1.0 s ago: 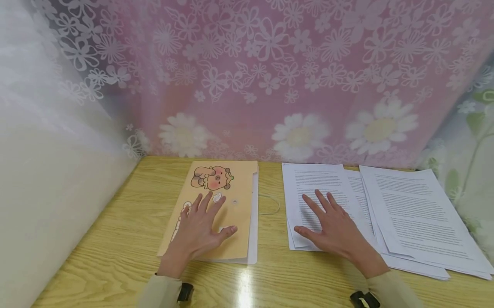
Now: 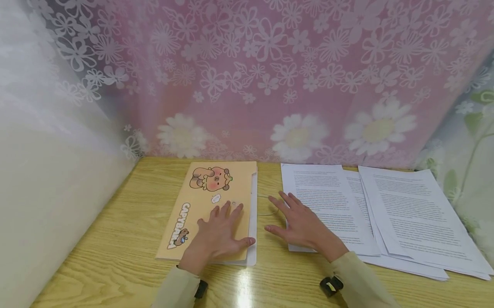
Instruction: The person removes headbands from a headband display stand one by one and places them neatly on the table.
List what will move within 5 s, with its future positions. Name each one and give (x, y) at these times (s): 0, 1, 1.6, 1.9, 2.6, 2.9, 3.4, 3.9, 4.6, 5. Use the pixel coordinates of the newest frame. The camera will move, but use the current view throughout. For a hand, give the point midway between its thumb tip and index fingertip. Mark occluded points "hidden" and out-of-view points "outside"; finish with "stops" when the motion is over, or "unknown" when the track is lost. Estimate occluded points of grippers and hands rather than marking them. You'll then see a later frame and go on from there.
left hand: (253, 220) (248, 214) (248, 218) (243, 215) (234, 202) (225, 201) (217, 194) stops
right hand: (273, 211) (260, 216) (260, 217) (258, 217) (258, 218) (260, 217) (265, 216) (271, 217) (305, 209) (328, 205)

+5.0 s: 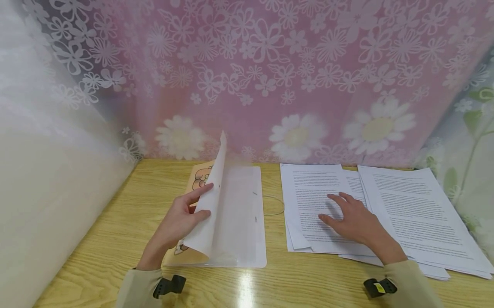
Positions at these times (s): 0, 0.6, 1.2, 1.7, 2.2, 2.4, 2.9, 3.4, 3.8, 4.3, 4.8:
stapled printed white document: (321, 207) (321, 207) (321, 208) (321, 207) (318, 209) (320, 205) (327, 193) (312, 194) (300, 195) (290, 194) (293, 187)
right hand: (328, 206) (347, 206) (349, 209) (349, 205) (350, 202) (352, 200) (362, 194) (349, 196) (337, 197) (327, 194) (330, 189)

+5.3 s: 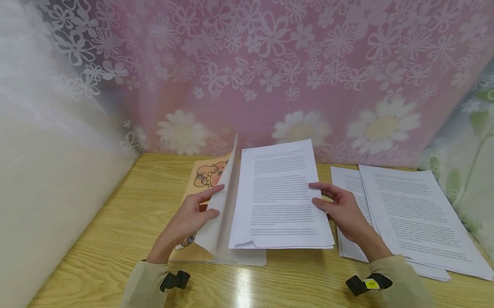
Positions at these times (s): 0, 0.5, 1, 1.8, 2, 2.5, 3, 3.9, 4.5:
stapled printed white document: (279, 196) (267, 199) (256, 202) (244, 202) (241, 203) (237, 204) stops
right hand: (316, 193) (304, 192) (293, 192) (281, 193) (278, 192) (271, 193) (265, 193) (257, 193) (262, 195)

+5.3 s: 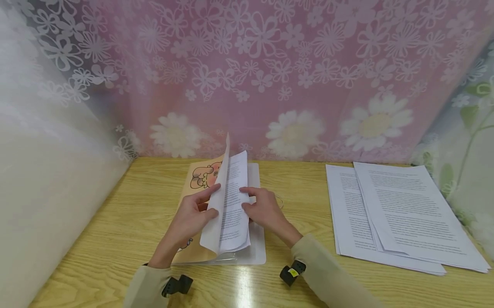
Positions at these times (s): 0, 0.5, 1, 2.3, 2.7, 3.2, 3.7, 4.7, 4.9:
right hand: (246, 196) (244, 196) (242, 197) (293, 194) (319, 190) (353, 190) (377, 195) (424, 205) (427, 208)

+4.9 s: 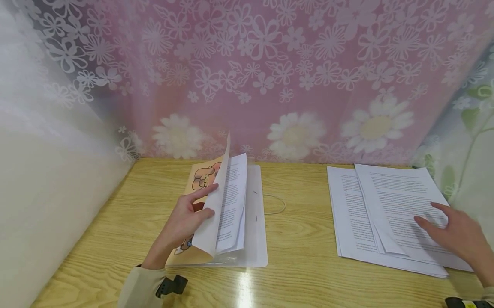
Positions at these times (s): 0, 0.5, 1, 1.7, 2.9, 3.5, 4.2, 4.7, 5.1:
stapled printed white document: (412, 213) (412, 213) (400, 216) (400, 216) (391, 200) (368, 200) (333, 197) (314, 197) (303, 198)
right hand: (429, 210) (429, 218) (431, 218) (446, 216) (433, 209) (412, 209) (375, 204) (353, 201) (342, 201)

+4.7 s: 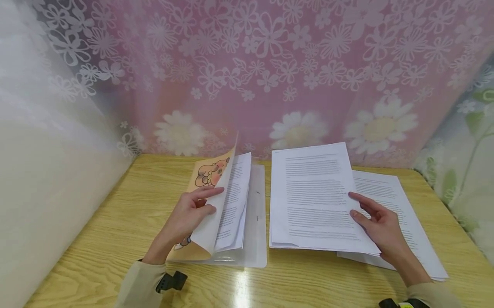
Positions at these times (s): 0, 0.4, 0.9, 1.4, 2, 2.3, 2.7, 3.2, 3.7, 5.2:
stapled printed white document: (316, 197) (305, 198) (304, 194) (302, 198) (298, 199) (293, 197) (284, 194) (274, 194) (266, 196) (254, 199)
right hand: (354, 202) (344, 202) (343, 199) (341, 199) (336, 197) (330, 196) (322, 194) (312, 193) (304, 192) (284, 192)

